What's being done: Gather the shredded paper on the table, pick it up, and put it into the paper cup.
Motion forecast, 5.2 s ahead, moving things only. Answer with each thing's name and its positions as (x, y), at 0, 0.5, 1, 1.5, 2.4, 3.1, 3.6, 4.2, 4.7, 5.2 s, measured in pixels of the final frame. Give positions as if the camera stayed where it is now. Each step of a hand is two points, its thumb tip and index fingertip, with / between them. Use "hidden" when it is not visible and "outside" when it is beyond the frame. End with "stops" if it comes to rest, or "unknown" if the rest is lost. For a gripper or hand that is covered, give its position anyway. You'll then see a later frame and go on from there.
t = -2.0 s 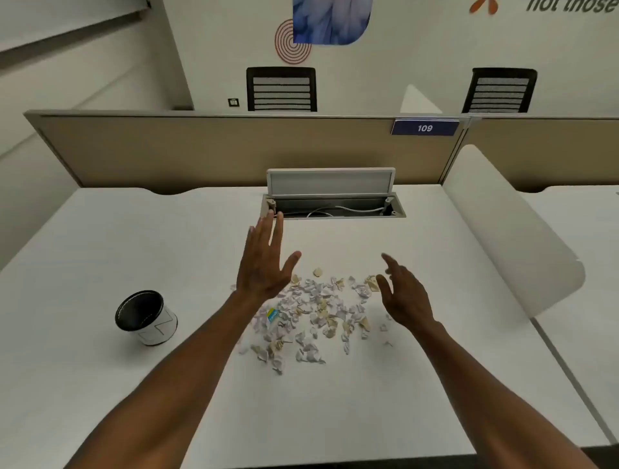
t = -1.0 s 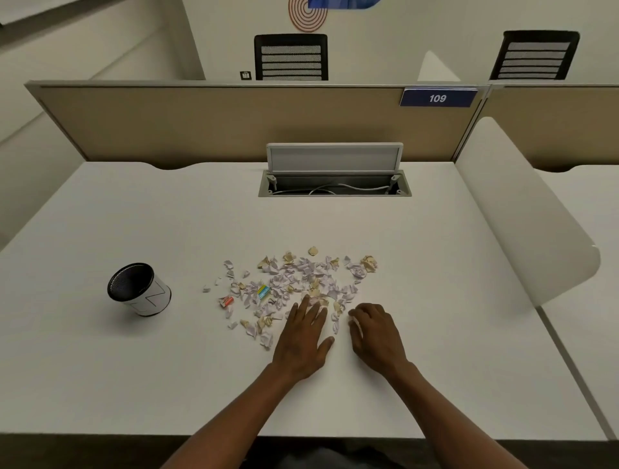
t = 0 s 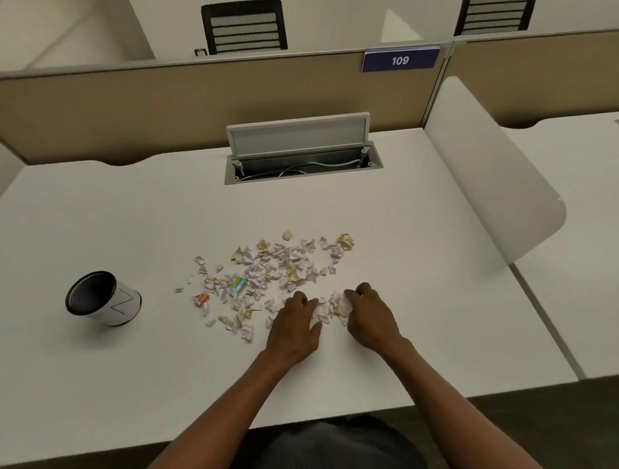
bunch of shredded paper: (332, 307) (324, 310) (310, 311) (306, 313) (299, 316) (245, 299) (136, 300) (77, 286) (91, 301) (91, 301)
left hand: (321, 320)/(315, 299) (309, 322)/(287, 291) (303, 329)/(296, 304) (306, 333)/(286, 298) (301, 325)/(300, 311) (244, 308)/(238, 292) (136, 309)/(130, 295) (80, 293)/(78, 287) (77, 304)/(70, 284) (180, 299)/(168, 282)
right hand: (355, 313)/(349, 301) (327, 330)/(331, 287) (321, 317)/(320, 290) (324, 311)/(315, 285) (306, 321)/(303, 312) (244, 310)/(242, 296) (139, 313)/(134, 300) (79, 293)/(74, 288) (103, 276)/(93, 268) (232, 285)/(228, 277)

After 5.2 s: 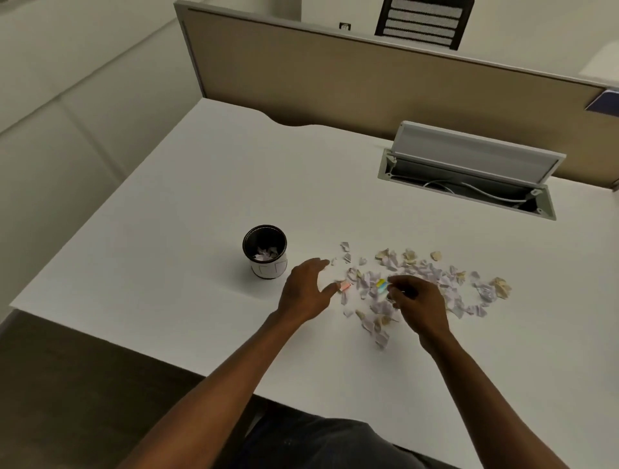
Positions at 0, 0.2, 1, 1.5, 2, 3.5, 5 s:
bunch of shredded paper with colored scraps: (363, 283) (363, 283) (344, 291) (348, 298) (349, 298) (330, 267) hidden
left hand: (338, 283)/(325, 260) (353, 284)/(340, 258) (327, 306)/(315, 278) (350, 324)/(331, 276) (346, 317)/(336, 273) (329, 276)/(327, 263) (293, 263)/(288, 248)
right hand: (393, 290)/(389, 281) (393, 310)/(390, 301) (344, 272)/(340, 263) (371, 297)/(364, 279) (364, 300)/(365, 285) (331, 269)/(328, 261) (337, 248)/(329, 244)

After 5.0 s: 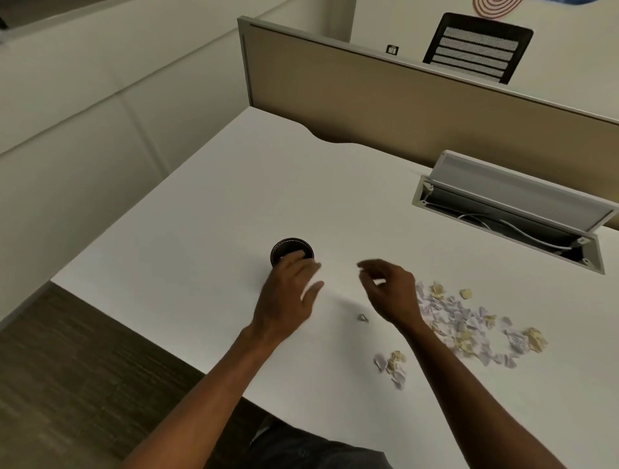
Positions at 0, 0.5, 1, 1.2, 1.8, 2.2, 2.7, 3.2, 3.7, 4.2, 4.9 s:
bunch of shredded paper: (392, 367) (392, 367) (392, 367) (395, 361) (393, 358) (392, 363) (391, 355) (387, 346) (357, 284) (295, 256) (299, 262)
left hand: (319, 282)/(315, 265) (375, 330)/(371, 312) (380, 366)/(376, 330) (383, 371)/(373, 327) (375, 373)/(372, 323) (383, 375)/(382, 330) (382, 366)/(384, 336) (381, 358)/(384, 334) (349, 291)/(348, 277) (288, 262)/(289, 251) (310, 275)/(310, 265)
right hand: (365, 273)/(358, 267) (418, 368)/(420, 351) (432, 349)/(427, 322) (425, 360)/(410, 333) (423, 364)/(404, 329) (417, 369)/(403, 332) (386, 375)/(396, 337) (384, 354)/(386, 340) (349, 294)/(352, 280) (303, 261)/(297, 246) (336, 278)/(329, 272)

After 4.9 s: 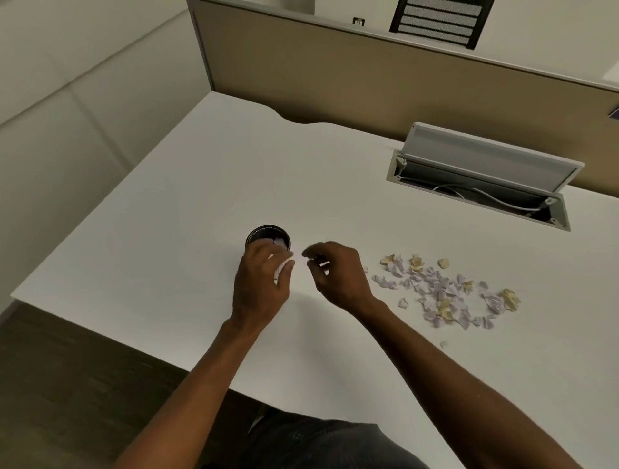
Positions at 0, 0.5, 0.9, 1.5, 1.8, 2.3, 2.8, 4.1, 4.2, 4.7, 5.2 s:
bunch of shredded paper: hidden (406, 274) (406, 274) (372, 295) (386, 296) (390, 301) (383, 297) (322, 241) (303, 235) (263, 242) (272, 248)
left hand: (287, 261)/(286, 251) (383, 291)/(385, 264) (377, 319)/(384, 294) (350, 299)/(353, 276) (362, 305)/(366, 280) (368, 311)/(370, 278) (372, 306)/(382, 271) (321, 242)/(321, 233) (301, 236)/(299, 227) (263, 247)/(262, 233) (259, 251)/(264, 247)
right hand: (313, 262)/(306, 257) (405, 343)/(402, 334) (416, 300)/(413, 290) (378, 298)/(375, 281) (417, 295)/(414, 279) (392, 324)/(415, 290) (380, 312)/(392, 275) (326, 247)/(321, 237) (306, 242)/(303, 231) (273, 241)/(262, 223) (319, 249)/(302, 240)

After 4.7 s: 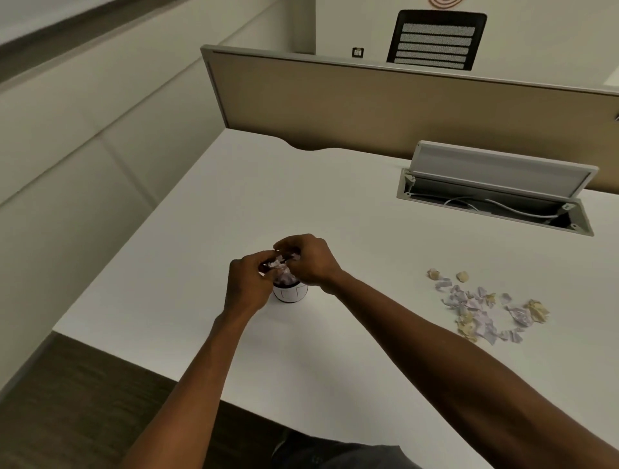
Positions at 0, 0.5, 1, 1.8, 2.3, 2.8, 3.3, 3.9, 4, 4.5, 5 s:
bunch of shredded paper: (474, 324) (474, 324) (474, 324) (473, 324) (445, 329) (444, 344) (434, 340) (429, 343) (429, 341) (420, 333) (382, 278)
left hand: (280, 271)/(279, 257) (277, 275)/(282, 271) (383, 320)/(383, 302) (393, 350)/(389, 316) (383, 348)/(373, 315) (397, 341)/(390, 313) (410, 331)/(414, 311) (420, 350)/(428, 315) (420, 347)/(426, 319) (411, 336)/(414, 324) (383, 283)/(381, 271)
right hand: (290, 264)/(279, 248) (335, 270)/(318, 262) (469, 364)/(483, 347) (453, 343)/(468, 324) (439, 328)/(446, 304) (479, 358)/(473, 337) (454, 352)/(444, 324) (421, 364)/(438, 333) (423, 356)/(434, 332) (415, 336)/(418, 329) (384, 285)/(380, 276)

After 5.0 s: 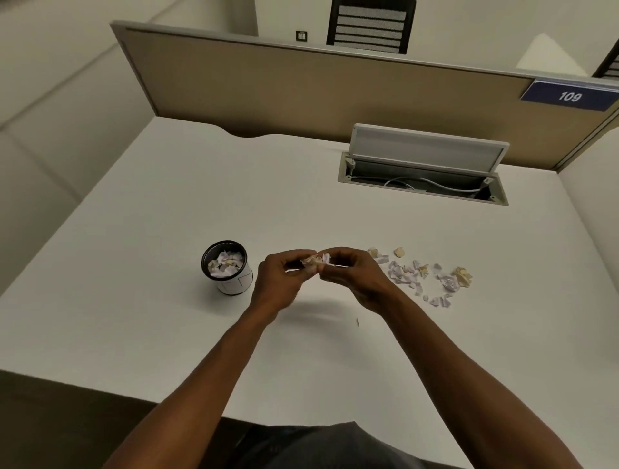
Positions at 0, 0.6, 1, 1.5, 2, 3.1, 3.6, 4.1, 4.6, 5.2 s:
bunch of shredded paper: (316, 260) (226, 256) (225, 261) stops
bunch of shredded paper: (405, 276) (405, 276) (405, 276) (405, 276) (405, 276) (401, 275) (396, 290) (390, 306) (380, 310) (379, 317)
left hand: (318, 266)/(316, 254) (224, 265)/(223, 245) (246, 286)/(226, 255) (263, 283)/(240, 256) (367, 341)/(360, 303) (394, 264)/(394, 240) (381, 303)/(388, 284) (359, 288)/(364, 270) (349, 307)/(357, 289) (362, 331)/(348, 289)
right hand: (318, 267)/(316, 258) (232, 258)/(229, 234) (241, 274)/(224, 254) (290, 269)/(282, 254) (417, 335)/(413, 319) (413, 321)/(402, 292) (410, 296)/(401, 267) (425, 316)/(414, 291) (406, 315)/(397, 291) (392, 325)/(411, 298)

